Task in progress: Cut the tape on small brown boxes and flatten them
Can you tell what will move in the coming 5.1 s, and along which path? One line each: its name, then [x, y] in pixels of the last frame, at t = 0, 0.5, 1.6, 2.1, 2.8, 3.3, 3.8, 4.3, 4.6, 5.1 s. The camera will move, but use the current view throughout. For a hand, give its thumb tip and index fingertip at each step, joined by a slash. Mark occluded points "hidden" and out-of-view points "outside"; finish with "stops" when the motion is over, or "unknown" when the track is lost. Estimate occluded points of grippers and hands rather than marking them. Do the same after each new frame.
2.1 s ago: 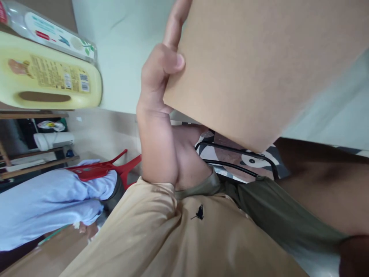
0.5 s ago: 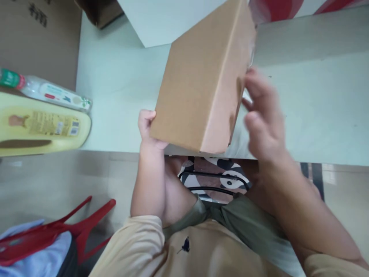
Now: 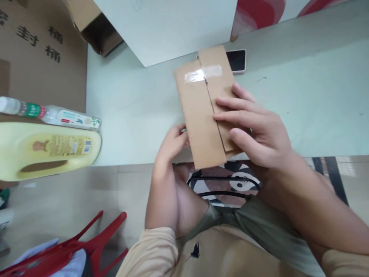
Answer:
small brown taped cardboard box: [209, 108] [195, 131] [212, 136] [205, 138] [207, 138] [203, 138] stops
white utility knife: hidden [232, 102] [283, 91] [263, 111] [225, 148] [224, 146] [240, 160] [232, 150] [219, 146] [220, 145]
right hand: [226, 134]/[207, 122] [231, 134]/[214, 128] [272, 92]/[271, 80] unknown

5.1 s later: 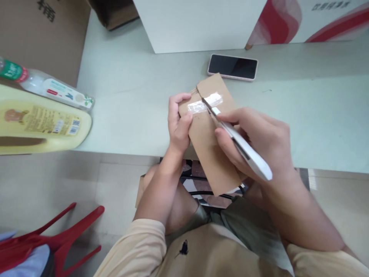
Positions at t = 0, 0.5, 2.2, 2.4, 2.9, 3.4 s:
small brown taped cardboard box: [213, 135] [209, 135] hidden [182, 49] [180, 73] [182, 78]
white utility knife: [239, 142] [233, 144] [274, 106] [264, 106] [266, 107] [269, 106]
right hand: [220, 131]/[218, 127] [223, 129]/[219, 128] [273, 98]/[275, 94] [259, 116]/[263, 102] [244, 117]/[242, 106] [207, 120]/[211, 94]

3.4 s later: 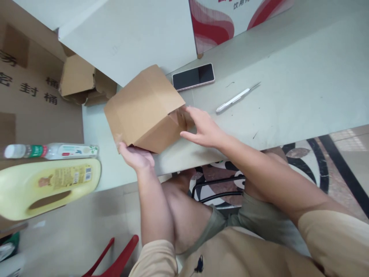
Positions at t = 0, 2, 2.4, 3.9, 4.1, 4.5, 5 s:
small brown taped cardboard box: [147, 110] [172, 130] [165, 123] outside stops
small brown taped cardboard box: [85, 81] [85, 81] [85, 81] [85, 81] [85, 81] [85, 81] [76, 90]
right hand: [181, 134]/[179, 110] [213, 98]/[226, 117] [208, 120]/[212, 110] [321, 14]/[311, 41] [231, 82]/[231, 90] [158, 108]/[160, 109] [110, 107]/[104, 92]

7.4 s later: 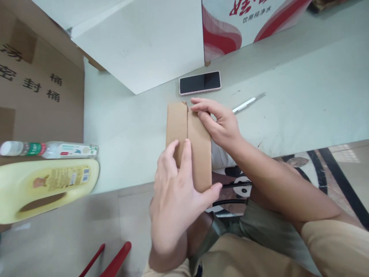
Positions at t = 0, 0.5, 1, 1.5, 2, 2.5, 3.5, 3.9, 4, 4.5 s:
small brown taped cardboard box: [189, 145] [175, 130] [174, 129] [183, 129] [183, 127] [180, 129] [177, 126] stops
white utility knife: [247, 104] [247, 104] [247, 104] [244, 108] [238, 125] [218, 185] [209, 192] [203, 181] [209, 180] [254, 122]
left hand: [215, 183]/[191, 140] [153, 149]/[156, 139] [162, 145]/[162, 128] [175, 150]/[180, 134] [178, 151]/[182, 132] [177, 153]/[183, 133] [172, 150]/[179, 131] [174, 149]/[181, 131] [175, 148]/[182, 131] [173, 148]/[178, 131]
right hand: [200, 111]/[189, 109] [196, 128]/[189, 118] [192, 151]/[178, 143] [240, 113]/[233, 113] unknown

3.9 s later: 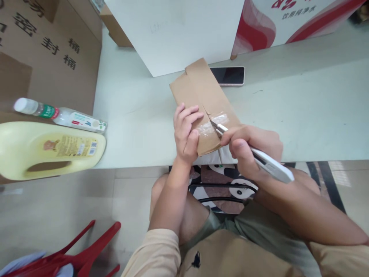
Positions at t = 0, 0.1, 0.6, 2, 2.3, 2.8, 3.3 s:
small brown taped cardboard box: [205, 108] [205, 108] [204, 108] [202, 107] [198, 107] [196, 101] [209, 95]
white utility knife: [254, 152] [259, 152] [292, 113] [269, 112] [272, 106] stops
left hand: [196, 132]/[203, 116] [197, 131]/[203, 116] [194, 131]/[199, 116] [190, 131]/[196, 116] [183, 130]/[187, 115] [156, 115]/[167, 108] [175, 113]/[176, 113]
right hand: [230, 141]/[228, 154] [238, 139]/[231, 154] [313, 92]/[289, 118] [243, 123]/[248, 114] [233, 125]/[229, 121] [222, 135]/[216, 108] [221, 129]/[237, 94]

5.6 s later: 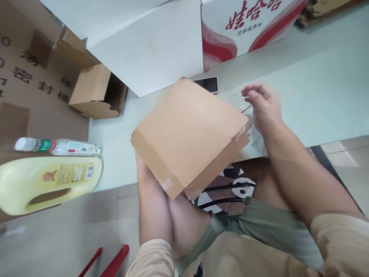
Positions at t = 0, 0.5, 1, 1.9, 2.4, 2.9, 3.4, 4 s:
small brown taped cardboard box: hidden [232, 157] [191, 104] [200, 105] [174, 104] [220, 111] outside outside
right hand: [243, 95]/[240, 93] [222, 115]/[221, 117] [241, 104]/[238, 94] [212, 138]/[197, 125] [216, 121]/[214, 106] [271, 110]/[270, 109] outside [227, 93]/[225, 96]

